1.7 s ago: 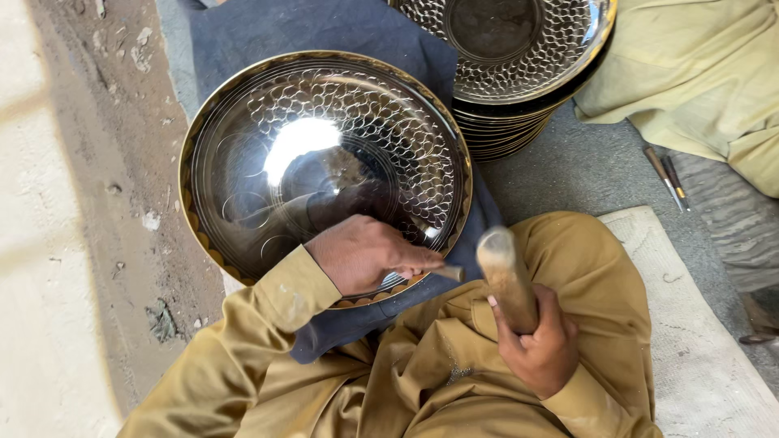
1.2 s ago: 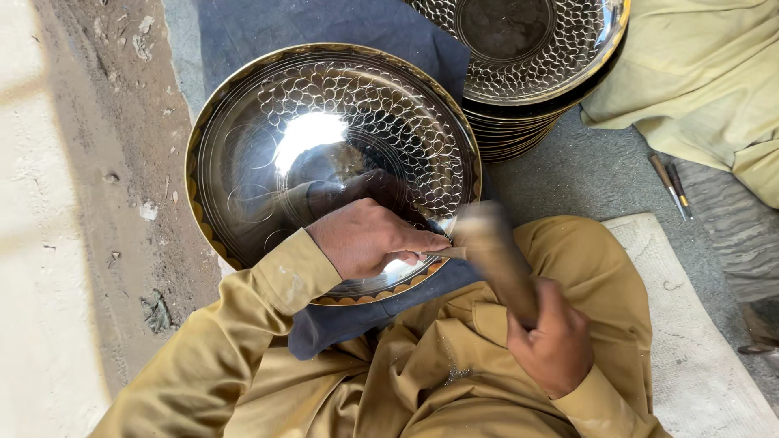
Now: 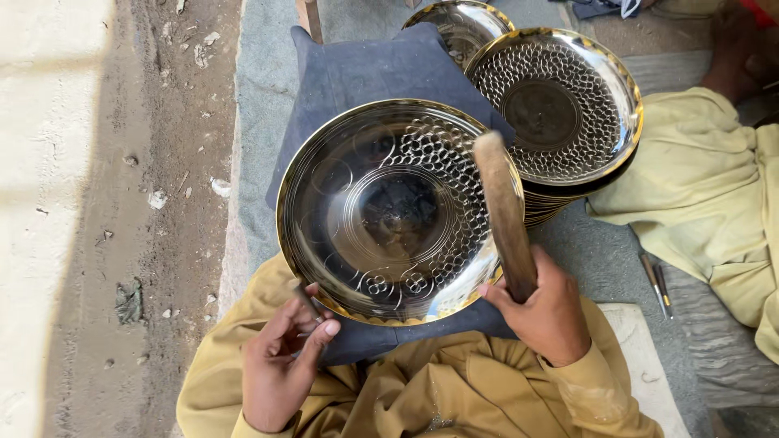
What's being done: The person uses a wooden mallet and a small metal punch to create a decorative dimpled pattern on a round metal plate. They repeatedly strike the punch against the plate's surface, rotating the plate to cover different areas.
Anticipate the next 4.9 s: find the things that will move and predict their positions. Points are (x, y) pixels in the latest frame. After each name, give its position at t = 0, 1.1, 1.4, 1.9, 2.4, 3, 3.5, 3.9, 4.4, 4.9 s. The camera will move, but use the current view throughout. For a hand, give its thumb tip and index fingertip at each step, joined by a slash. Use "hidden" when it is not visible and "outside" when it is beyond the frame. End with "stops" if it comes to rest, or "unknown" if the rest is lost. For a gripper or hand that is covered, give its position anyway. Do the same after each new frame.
round gold-rimmed metal plate: (399, 212) (387, 200) stops
wooden stick mallet: (506, 219) (513, 231) (522, 258) (533, 309) (508, 251) (479, 224) (529, 300) (543, 256) (493, 242) (509, 248)
small metal punch: (310, 304) (429, 235) (438, 239) (462, 271) (437, 244) (409, 241) (453, 265) (436, 241) (393, 251) (428, 252)
left hand: (333, 327)/(319, 297) (426, 251)/(428, 215) (437, 258)/(442, 222) (431, 275)/(463, 259) (418, 260)/(438, 229) (415, 260)/(412, 231) (424, 274)/(457, 257) (420, 259)/(439, 229) (406, 258)/(397, 244) (409, 262)/(430, 239)
right hand: (482, 283)/(505, 264) (593, 283)/(574, 231) (575, 313)/(572, 267) (516, 335)/(539, 317) (552, 306)/(556, 260) (555, 268)/(546, 226) (515, 332)/(540, 315) (545, 306)/(574, 278) (547, 271)/(530, 232) (535, 313)/(551, 279)

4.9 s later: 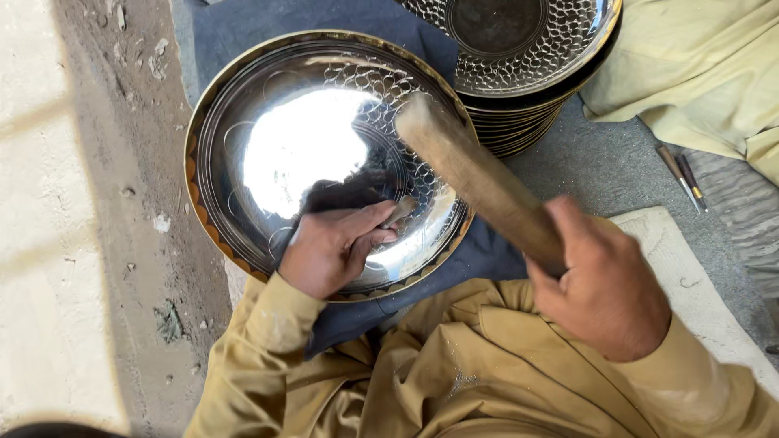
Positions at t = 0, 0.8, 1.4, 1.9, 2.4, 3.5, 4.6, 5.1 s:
wooden stick mallet: (489, 189) (511, 199) (494, 181) (468, 211) (502, 223) (477, 184) (484, 195) (465, 189)
small metal punch: (397, 213) (385, 205) (348, 222) (387, 215) (374, 210) (329, 242) (330, 216) (330, 239)
left hand: (379, 227)/(395, 197) (376, 232)/(390, 190) (362, 228)/(343, 218) (375, 231)/(393, 194) (379, 234)/(390, 196) (350, 239)/(333, 236) (352, 239)/(336, 206) (351, 246)/(331, 236)
right hand: (530, 259)/(544, 217) (525, 270)/(546, 238) (497, 192)/(465, 154) (531, 270)/(536, 225) (505, 283)/(532, 255) (456, 183)/(422, 151) (499, 259)/(518, 230) (464, 198)/(437, 175)

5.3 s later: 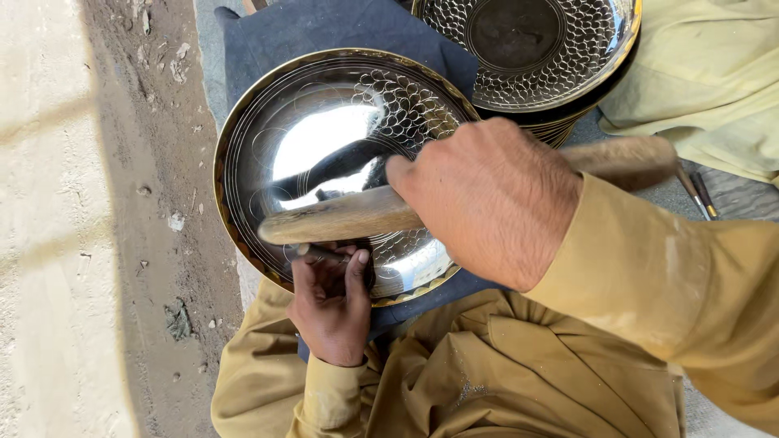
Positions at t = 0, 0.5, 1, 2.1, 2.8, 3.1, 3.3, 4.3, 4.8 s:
wooden stick mallet: (463, 195) (504, 163) (456, 184) (542, 258) (504, 194) (479, 215) (525, 233) (512, 270) (530, 284)
small metal punch: (325, 254) (338, 262) (344, 242) (376, 225) (362, 243) (392, 232) (422, 244) (434, 244) (443, 264)
left hand: (359, 253)/(335, 255) (363, 257)/(332, 251) (377, 255)/(355, 240) (390, 264)/(393, 222) (384, 258)/(367, 232) (394, 261)/(396, 220) (408, 267)/(426, 231) (413, 272)/(443, 241) (411, 277)/(445, 258)
right hand: (448, 208)/(428, 181) (434, 228)/(436, 208) (472, 182)/(450, 159) (511, 295)/(548, 292) (520, 203)/(492, 182) (529, 257)/(527, 221) (528, 294)/(552, 275) (510, 320)/(533, 306) (515, 323)/(537, 306)

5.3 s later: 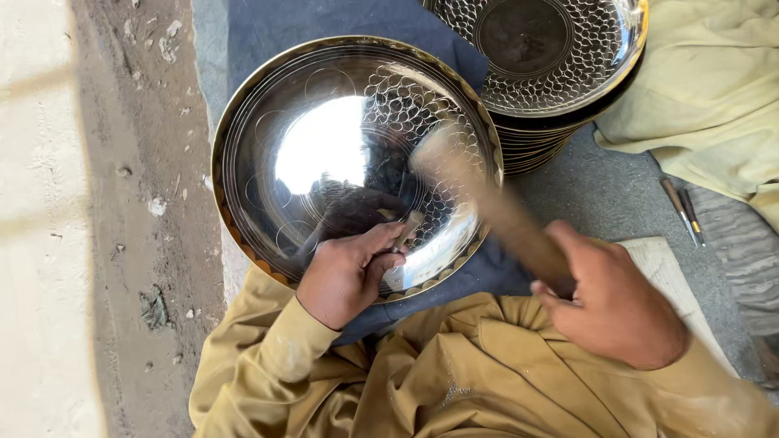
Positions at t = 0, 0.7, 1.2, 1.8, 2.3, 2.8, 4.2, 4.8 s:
wooden stick mallet: (502, 219) (504, 172) (479, 216) (566, 281) (490, 246) (472, 178) (531, 255) (486, 202)
small metal punch: (407, 231) (354, 239) (392, 231) (450, 259) (424, 240) (354, 241) (442, 243) (396, 225)
left hand: (397, 256)/(409, 217) (388, 250)/(363, 241) (400, 256)/(401, 224) (412, 267)/(451, 251) (398, 260)/(423, 231) (387, 252)/(366, 247) (412, 258)/(451, 233) (399, 247)/(398, 214)
right hand: (533, 285)/(549, 251) (492, 183)/(474, 158) (547, 256)/(529, 216) (543, 316)/(577, 301) (532, 301)/(539, 249) (509, 199)/(474, 144) (528, 306)/(562, 279) (552, 250)/(551, 208)

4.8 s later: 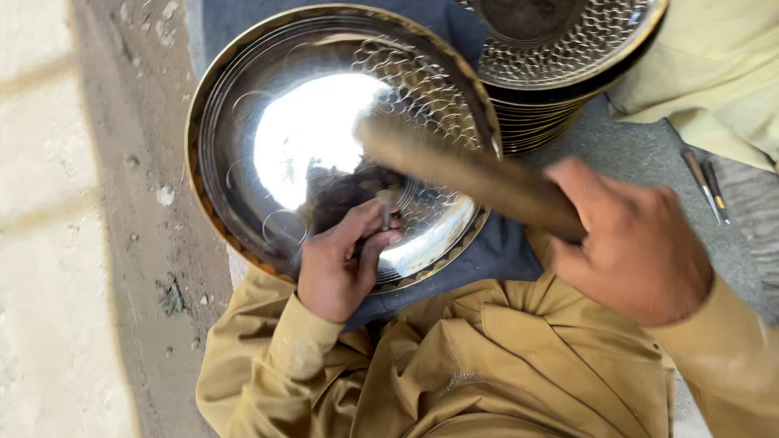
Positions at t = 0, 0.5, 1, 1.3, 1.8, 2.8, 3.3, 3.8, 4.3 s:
wooden stick mallet: (481, 183) (507, 174) (477, 161) (476, 185) (529, 224) (504, 155) (488, 141) (503, 193) (428, 176)
small metal punch: (386, 212) (343, 228) (348, 221) (400, 210) (433, 225) (327, 244) (325, 239) (383, 212) (345, 220)
left hand: (390, 235)/(387, 200) (371, 237)/(349, 235) (385, 232)/(368, 227) (403, 231)/(414, 188) (396, 236)/(437, 209) (360, 235)/(335, 234) (364, 237)/(340, 230) (380, 236)/(385, 190) (374, 232)/(356, 217)
right hand: (553, 231)/(550, 185) (488, 183)/(473, 160) (500, 172)/(475, 140) (543, 247)/(541, 193) (536, 277)/(553, 252) (430, 227)/(450, 202) (404, 184)/(413, 159) (576, 240)/(563, 183) (495, 193)/(475, 161)

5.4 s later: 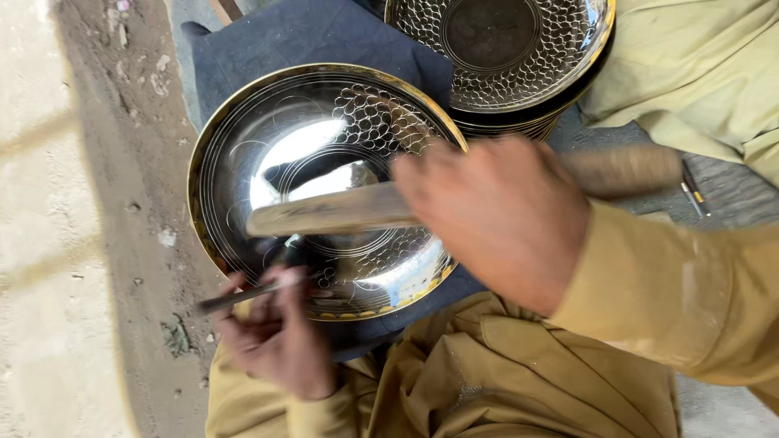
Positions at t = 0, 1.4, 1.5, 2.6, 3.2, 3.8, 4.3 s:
round gold-rimmed metal plate: (330, 191) (335, 195) (338, 191) (344, 179) stops
wooden stick mallet: (469, 195) (399, 93) (405, 89) (516, 249) (528, 177) (468, 159) (509, 244)
small metal punch: (241, 296) (253, 324) (277, 304) (444, 227) (402, 212) (401, 208) (439, 225)
left hand: (287, 275)/(243, 271) (299, 324)/(261, 308) (313, 309)/(287, 292) (413, 243)/(451, 214) (404, 235)/(401, 198) (405, 231)/(405, 193) (423, 247)/(450, 218)
right hand: (447, 199)/(459, 184) (456, 160)/(456, 106) (451, 161)/(461, 101) (522, 302)/(537, 273) (559, 247)/(576, 215) (544, 216)/(540, 159) (539, 297)/(548, 248)

